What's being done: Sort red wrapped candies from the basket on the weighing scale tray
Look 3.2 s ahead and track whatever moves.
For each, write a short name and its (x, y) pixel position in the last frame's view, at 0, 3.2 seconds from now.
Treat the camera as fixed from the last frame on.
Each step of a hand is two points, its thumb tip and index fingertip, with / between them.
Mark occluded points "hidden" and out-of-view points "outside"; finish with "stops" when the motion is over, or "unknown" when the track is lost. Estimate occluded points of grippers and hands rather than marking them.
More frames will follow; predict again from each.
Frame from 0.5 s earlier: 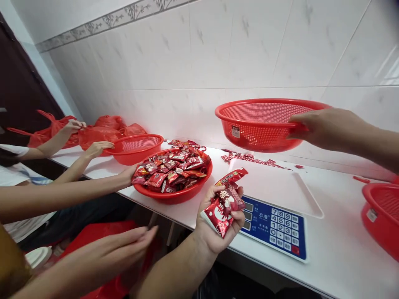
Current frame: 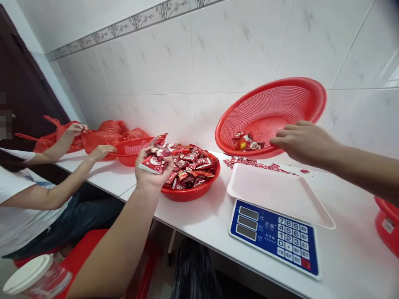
right hand: (281, 143)/(277, 148) (241, 222)/(232, 204)

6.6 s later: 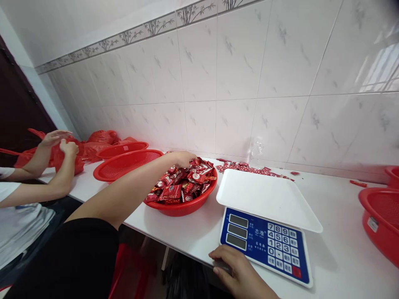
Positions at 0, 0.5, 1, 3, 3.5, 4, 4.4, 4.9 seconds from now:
small bunch of red wrapped candies: hidden (197, 154) (249, 180) (261, 199) stops
few red wrapped candies: hidden hidden hidden hidden hidden (204, 163) (236, 158) (243, 192)
right hand: (218, 271)/(209, 260) (219, 269)/(209, 260) (220, 268)/(211, 259) (218, 266)/(210, 258) (218, 265)/(210, 259) (219, 264)/(211, 257) (220, 261)/(211, 252) (251, 249)/(242, 244)

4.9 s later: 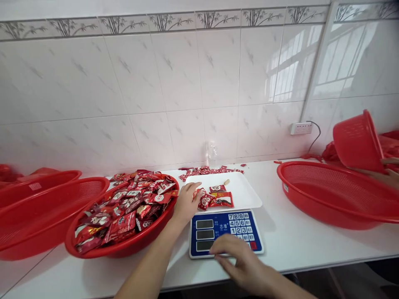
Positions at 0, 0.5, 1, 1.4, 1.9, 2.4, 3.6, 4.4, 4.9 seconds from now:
small bunch of red wrapped candies: (221, 199) (215, 197) (213, 190) (214, 196) (215, 191) (218, 185) (323, 194) stops
few red wrapped candies: (205, 200) (201, 202) (201, 198) (201, 194) (201, 194) (201, 194) (201, 194) (212, 191) hidden
left hand: (201, 191)/(202, 184) (199, 207)/(201, 199) (191, 208)/(188, 192) (187, 207)/(189, 198) (188, 206)/(192, 201) (189, 206)/(194, 203) (189, 205)/(195, 204) stops
right hand: (217, 255)/(209, 254) (225, 198)/(223, 195) (189, 212)/(189, 198) (209, 200)/(207, 187) (210, 201)/(210, 185) (215, 189)/(217, 183) (225, 183)/(226, 176) (211, 190)/(214, 190) unknown

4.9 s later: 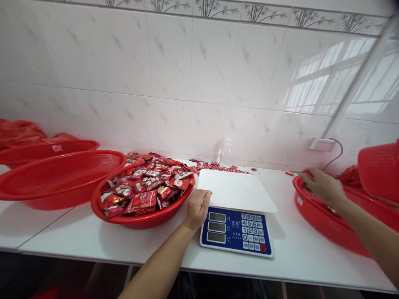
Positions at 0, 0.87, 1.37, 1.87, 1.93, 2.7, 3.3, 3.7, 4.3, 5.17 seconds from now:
bunch of red candy packets: hidden hidden (177, 177) (172, 157) (171, 154) (236, 189) stops
left hand: (208, 195)/(213, 196) (182, 193)/(186, 181) (172, 183)/(178, 181) unknown

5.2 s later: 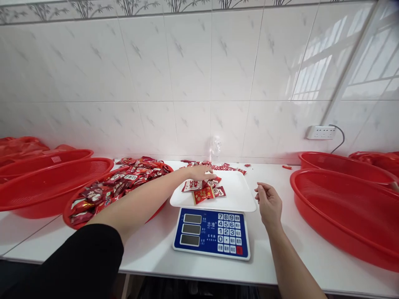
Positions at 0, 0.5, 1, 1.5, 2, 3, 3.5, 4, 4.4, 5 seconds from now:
blue digital scale with white tray: (213, 211) (213, 211) (213, 211) (213, 211) (213, 211) (213, 211) (213, 211) (213, 211) (212, 212) (232, 217)
bunch of red candy packets: (215, 189) (216, 189) (212, 184) (221, 188) (224, 186) (166, 149) (80, 166) (69, 180) (57, 195) (57, 195)

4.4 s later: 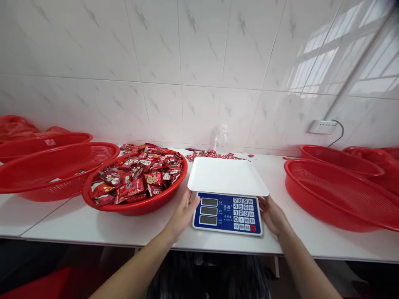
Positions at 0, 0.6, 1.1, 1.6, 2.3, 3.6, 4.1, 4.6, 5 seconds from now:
blue digital scale with white tray: (228, 194) (245, 199) (229, 196) (236, 212) (227, 197) (231, 200) stops
pair of red wrapped candies: hidden hidden hidden hidden hidden (163, 173) (177, 149) (218, 180) (218, 180)
left hand: (200, 200)/(196, 187) (224, 217)/(219, 189) (211, 205)/(199, 186) (215, 227)/(199, 200) (210, 203)/(199, 186) (166, 180)/(166, 176) (183, 154)/(181, 154) (165, 186)/(178, 168) (165, 164)/(168, 160)
right hand: (266, 192)/(257, 191) (274, 199)/(268, 202) (257, 197)/(253, 197) (270, 213)/(264, 214) (259, 196)/(251, 197) (261, 205)/(257, 202) stops

